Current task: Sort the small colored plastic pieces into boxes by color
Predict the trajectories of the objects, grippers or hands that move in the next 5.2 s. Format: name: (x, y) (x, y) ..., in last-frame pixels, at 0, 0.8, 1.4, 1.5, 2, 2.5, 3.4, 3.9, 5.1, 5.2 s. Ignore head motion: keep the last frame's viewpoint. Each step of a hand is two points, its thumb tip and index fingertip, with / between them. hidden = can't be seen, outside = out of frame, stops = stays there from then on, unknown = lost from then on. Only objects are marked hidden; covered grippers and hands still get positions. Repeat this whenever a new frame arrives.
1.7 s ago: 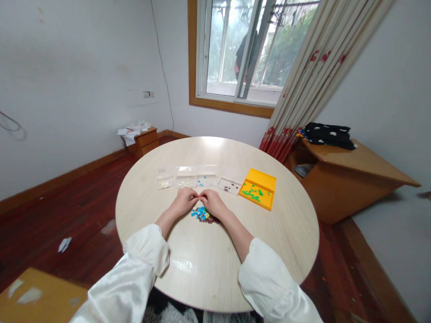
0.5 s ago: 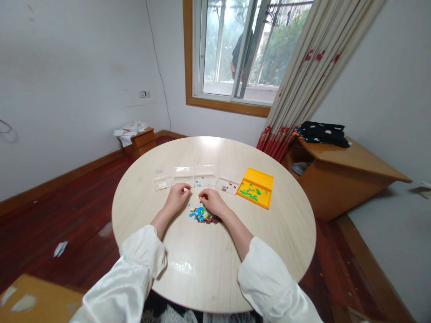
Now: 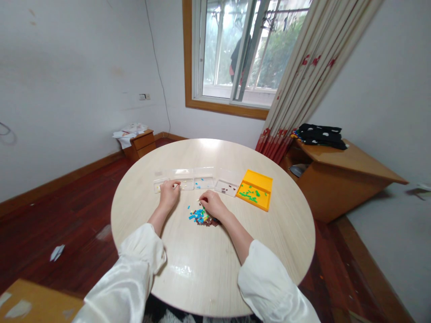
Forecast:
small white plastic piece: (200, 200) (198, 196) (197, 194) (192, 190) (179, 184) hidden hidden hidden hidden hidden
small white plastic piece: hidden hidden hidden hidden hidden (199, 197) (181, 185) (179, 185) hidden hidden
left hand: (178, 186)/(181, 184) (196, 197)/(199, 196) (195, 195)/(196, 196) (191, 191)/(192, 191) (177, 185)/(180, 185) (194, 194)/(194, 195) (180, 186)/(181, 186) (177, 186)/(180, 186) (199, 198)/(199, 197) (199, 198)/(199, 198)

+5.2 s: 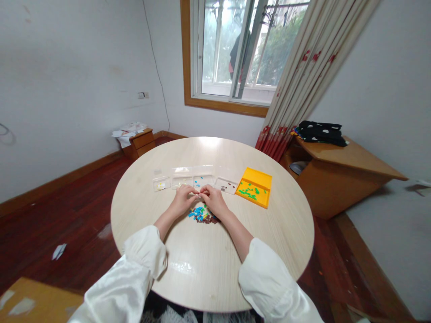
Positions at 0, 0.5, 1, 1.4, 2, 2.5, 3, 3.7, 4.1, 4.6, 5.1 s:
small white plastic piece: hidden hidden hidden hidden hidden hidden (205, 196) (204, 195) (204, 194) (189, 184) (179, 182)
small brown plastic piece: (199, 193) (200, 195) (188, 185) (190, 186) (190, 188) (181, 180) stops
left hand: (199, 196)/(199, 196) (198, 195)/(196, 197) (186, 186)/(188, 188) (188, 187)/(189, 188) (189, 189)/(189, 190) (179, 182)/(180, 183) (180, 181)/(182, 181) (202, 197)/(204, 196) (200, 196)/(202, 197) (187, 186)/(188, 187) (177, 183)/(179, 184)
right hand: (201, 195)/(200, 193) (200, 194)/(200, 193) (205, 203)/(202, 203) (206, 202)/(202, 204) (206, 202)/(203, 204) (206, 202)/(203, 204) (206, 197)/(204, 199) (207, 195)/(207, 195) (208, 196)/(206, 195) (208, 199)/(204, 199) (206, 206)/(204, 207)

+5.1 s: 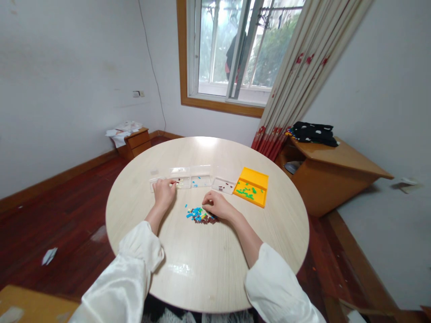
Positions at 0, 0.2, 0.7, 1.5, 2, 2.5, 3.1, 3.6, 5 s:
small green plastic piece: hidden hidden hidden (203, 194) (203, 195) (199, 192) (180, 181) stops
left hand: (175, 183)/(176, 184) (174, 183)/(176, 183) (190, 188)/(192, 191) (201, 197)/(203, 196) (200, 198)/(202, 197) (196, 194)/(198, 194) (179, 181)/(180, 180) (176, 180)/(177, 180) (200, 196)/(202, 195)
right hand: (204, 206)/(202, 207) (206, 206)/(204, 207) (206, 197)/(204, 197) (204, 197)/(204, 197) (205, 197)/(203, 197) (206, 206)/(203, 205) (207, 203)/(206, 205) (207, 200)/(204, 202) (207, 197)/(208, 196)

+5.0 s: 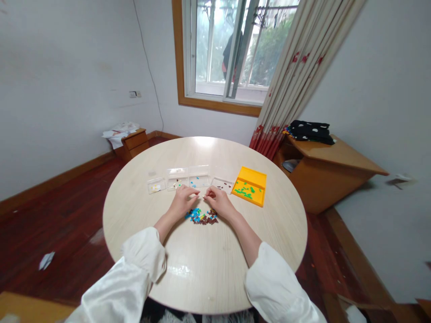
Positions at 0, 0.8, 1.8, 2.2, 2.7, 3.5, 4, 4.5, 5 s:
small green plastic piece: (178, 182) hidden (180, 183) (175, 180) (169, 191) (201, 195) (244, 178) (245, 181) hidden
right hand: (205, 197)/(206, 197) (204, 199)/(205, 199) (205, 200)/(205, 200) (204, 200)/(199, 198) (202, 202)/(198, 202) (202, 196)/(198, 196) (245, 176)/(243, 181) (246, 182)/(244, 183) (249, 183)/(245, 183)

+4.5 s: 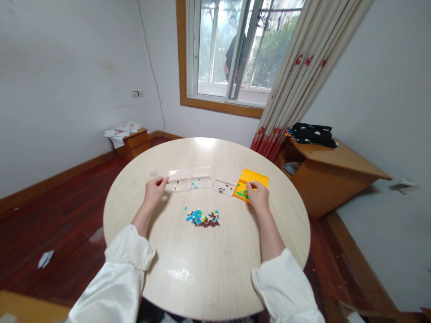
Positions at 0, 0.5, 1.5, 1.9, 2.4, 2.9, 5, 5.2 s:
small brown plastic piece: (178, 182) (178, 182) (178, 181) (177, 181) (174, 182) (172, 183) (223, 181) hidden
left hand: (166, 178)/(166, 185) (173, 187)/(175, 190) (174, 184)/(179, 182) (175, 183)/(177, 182) (173, 184)/(175, 184) (171, 184)/(173, 184) (222, 182)/(223, 182) (223, 183)/(224, 181)
right hand: (248, 184)/(246, 185) (251, 186)/(247, 185) (248, 185)/(243, 184) (244, 186)/(240, 184) (243, 186)/(238, 185) (241, 186)/(236, 185) (237, 186)/(232, 185) (236, 187)/(230, 185)

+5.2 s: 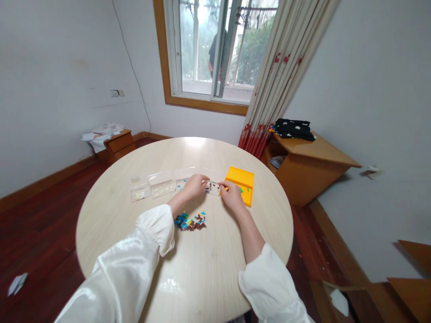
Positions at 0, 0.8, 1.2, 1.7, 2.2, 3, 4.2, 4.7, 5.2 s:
small blue plastic piece: hidden (202, 214) (203, 214) (197, 202) (191, 198) (177, 187) (187, 196) stops
left hand: (208, 184)/(210, 182) (164, 198)/(163, 191) (181, 189)/(178, 199) (179, 190)/(177, 200) (188, 200)/(191, 200) (176, 187)/(173, 187) (186, 193)/(182, 197) (187, 194)/(183, 199) (189, 194)/(185, 199)
right hand: (221, 186)/(216, 185) (202, 204)/(195, 205) (206, 215)/(201, 215) (198, 202)/(196, 204) (189, 199)/(192, 199) (185, 214)/(179, 213) (189, 195)/(190, 199) stops

